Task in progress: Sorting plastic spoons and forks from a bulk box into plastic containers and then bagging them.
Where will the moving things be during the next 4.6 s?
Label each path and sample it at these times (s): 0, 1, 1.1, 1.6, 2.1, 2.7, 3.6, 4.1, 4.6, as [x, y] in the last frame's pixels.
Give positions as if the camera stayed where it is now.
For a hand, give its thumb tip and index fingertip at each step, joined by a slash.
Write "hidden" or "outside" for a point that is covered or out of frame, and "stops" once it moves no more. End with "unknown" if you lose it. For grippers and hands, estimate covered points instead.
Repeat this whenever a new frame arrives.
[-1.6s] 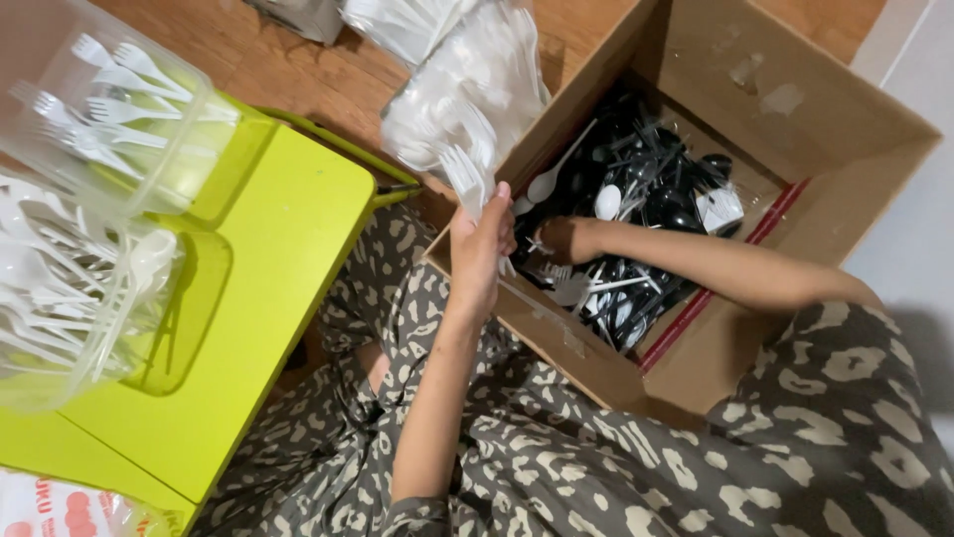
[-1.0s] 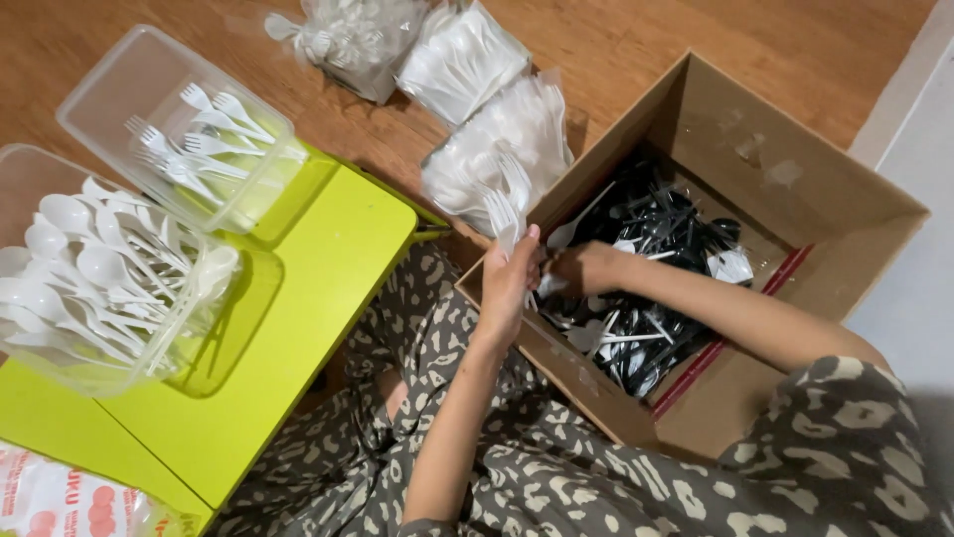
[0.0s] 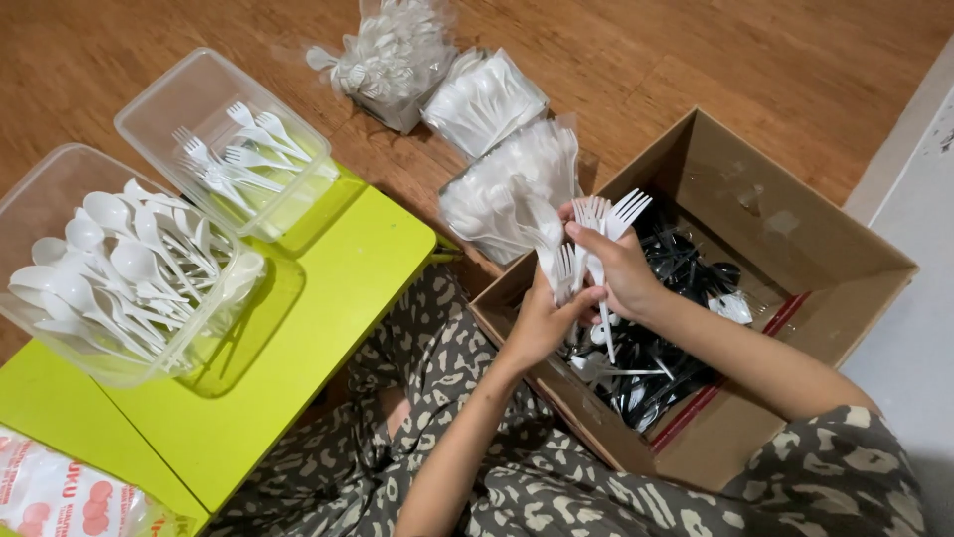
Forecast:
large bunch of white plastic forks: [556, 261] [588, 276] [586, 277] [581, 281] [582, 286] [578, 314] [574, 288] [559, 302] [557, 299]
left hand: [605, 286]/[574, 272] [598, 319]/[593, 324] [600, 320]/[593, 325] [594, 326]/[593, 312] [594, 321]/[583, 302] [596, 316]/[585, 298] [585, 315]/[584, 287] [581, 319]/[573, 295] [581, 316]/[569, 293]
right hand: [563, 230]/[562, 212] [626, 228]/[569, 184] [583, 279]/[553, 236] [615, 257]/[546, 239] [607, 251]/[529, 254] [555, 299]/[523, 285] [612, 472]/[600, 449] unknown

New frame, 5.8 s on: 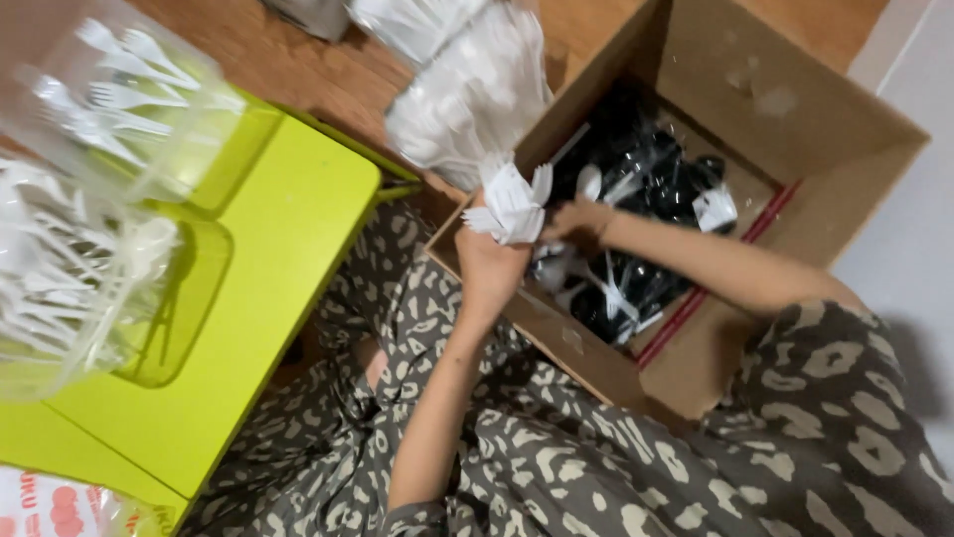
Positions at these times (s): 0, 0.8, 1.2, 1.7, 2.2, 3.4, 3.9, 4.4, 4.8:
large bunch of white plastic forks: [510, 206] [492, 195] [504, 182] [502, 183] [501, 186] [488, 195] [488, 202] [495, 196] [493, 192]
left hand: [535, 211]/[511, 182] [528, 208]/[502, 180] [533, 189]/[512, 168] [527, 195]/[510, 171] [529, 196]/[506, 166] [520, 204]/[498, 171] [525, 213]/[503, 177] [527, 208]/[497, 168] [524, 207]/[497, 164]
right hand: [571, 247]/[546, 241] [554, 286]/[555, 288] [539, 282]/[547, 281] [553, 302]/[552, 296] [563, 309]/[555, 299] [627, 129]/[614, 146] [574, 268]/[570, 265] [590, 258]/[592, 257] [572, 257]/[586, 265]

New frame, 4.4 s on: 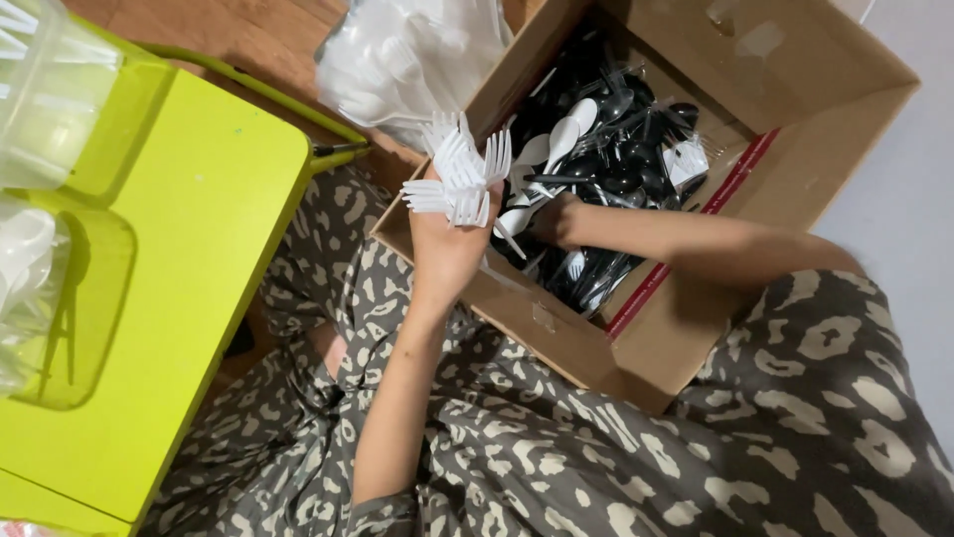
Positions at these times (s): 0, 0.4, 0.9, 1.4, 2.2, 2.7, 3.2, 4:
large bunch of white plastic forks: [462, 179] [460, 175] [459, 174] [471, 162] [458, 163] [454, 159] [477, 170] [456, 154]
few white plastic forks: hidden hidden [519, 173] [521, 167] [524, 156] [521, 81] [484, 91] hidden
left hand: [500, 193]/[463, 145] [497, 192]/[464, 140] [495, 192]/[466, 144] [499, 189]/[471, 137] [495, 187]/[465, 142] [497, 176]/[485, 145] [515, 200]/[481, 142] [500, 190]/[486, 160]
right hand: [563, 234]/[565, 233] [544, 234]/[558, 242] [529, 192]/[542, 174] [541, 259]/[554, 260] [557, 184]/[529, 158] [489, 73]/[486, 106] [518, 80]/[455, 69] [550, 204]/[556, 201]

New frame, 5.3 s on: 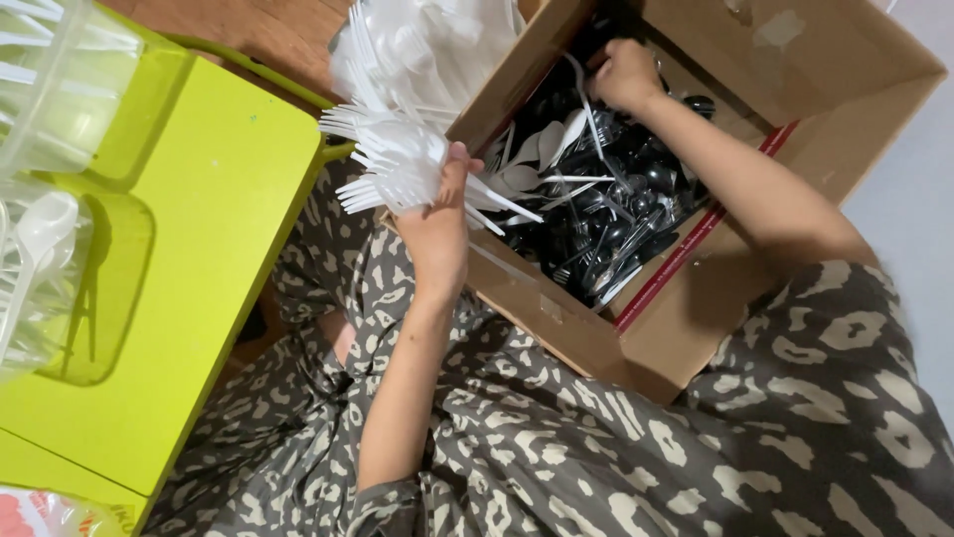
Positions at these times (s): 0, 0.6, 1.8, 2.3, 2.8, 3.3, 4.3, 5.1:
large bunch of white plastic forks: [405, 161] [400, 159] [404, 157] [409, 162] [411, 166] [398, 174] [396, 178] [434, 179]
few white plastic forks: [584, 97] [589, 61] [504, 144] [498, 149] [504, 148] [560, 129] [596, 172] [493, 98]
left hand: [459, 152]/[450, 141] [458, 153]/[450, 140] [461, 152]/[477, 162] [464, 157]/[478, 166] [467, 159]/[473, 156] [457, 168]/[452, 156] [457, 163]/[471, 177] [491, 189]/[472, 159]
right hand: [611, 77]/[605, 82] [595, 104]/[601, 89] [494, 163]/[501, 179] [484, 164]/[497, 157] [496, 151]/[503, 154] [548, 151]/[554, 151] [569, 229]/[565, 214] [473, 121]/[468, 98]

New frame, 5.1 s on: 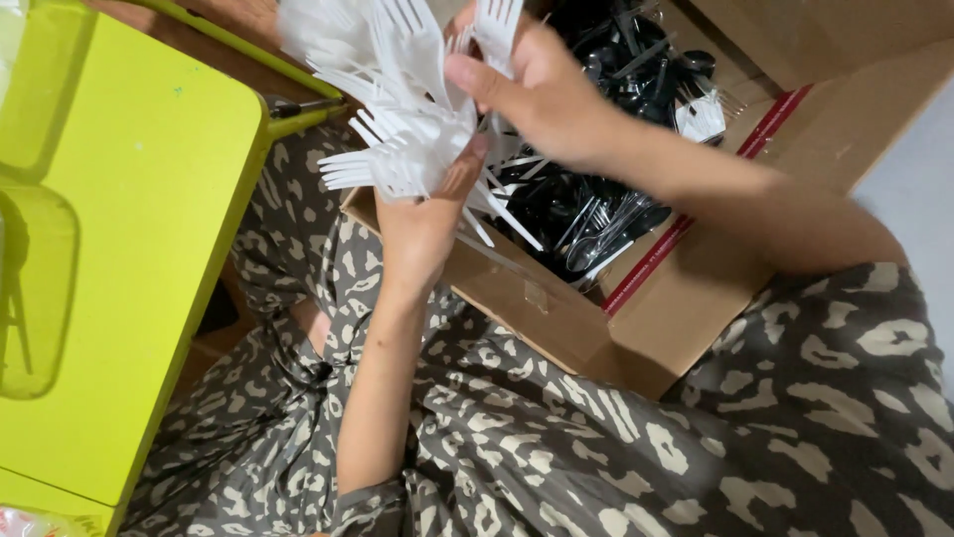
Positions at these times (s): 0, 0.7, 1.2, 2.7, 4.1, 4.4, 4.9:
large bunch of white plastic forks: [413, 143] [403, 119] [390, 110] [401, 104] [411, 99] stops
few white plastic forks: hidden hidden hidden outside [575, 153] [582, 161] [524, 104]
left hand: [478, 155]/[456, 121] [461, 143]/[416, 100] [451, 137]/[387, 86] [454, 132]/[400, 76] [459, 125]/[397, 70] [457, 123]/[394, 71] [465, 125]/[401, 75]
right hand: [456, 74]/[450, 45] [554, 137]/[517, 130] [577, 151]/[597, 120] [650, 13]/[645, 6] [594, 184]/[610, 167] [601, 198]/[615, 178] [550, 131]/[557, 107]

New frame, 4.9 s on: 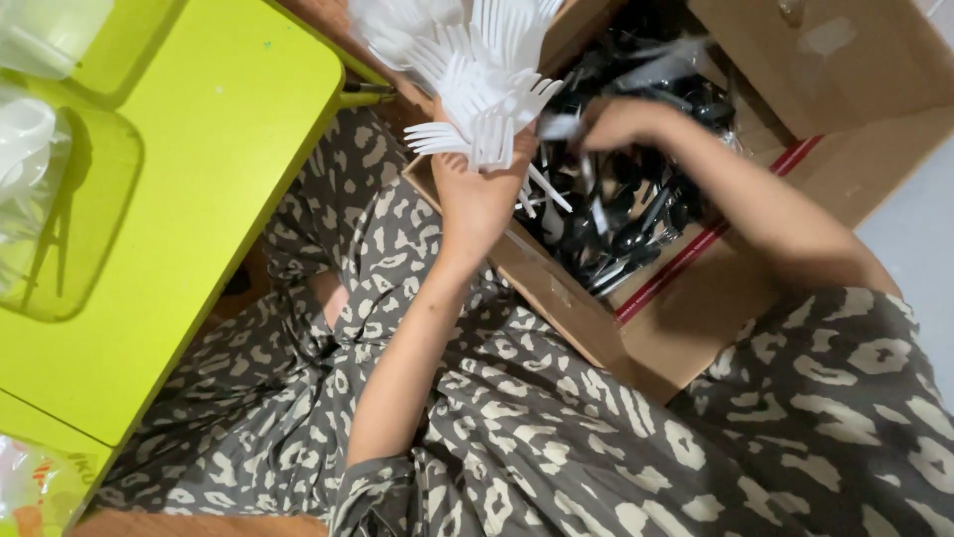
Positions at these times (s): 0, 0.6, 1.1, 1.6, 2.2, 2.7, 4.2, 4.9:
few white plastic forks: [560, 128] [568, 44] [559, 30] hidden hidden hidden hidden hidden
single white plastic fork: hidden hidden hidden hidden hidden hidden [669, 48] [646, 54]
right hand: [582, 157]/[590, 136] [568, 86]/[542, 83] [567, 45]/[520, 44] [631, 119]/[646, 145] [668, 140]/[644, 127] [652, 163]/[626, 173] [684, 70]/[685, 48] [656, 82]/[663, 80]

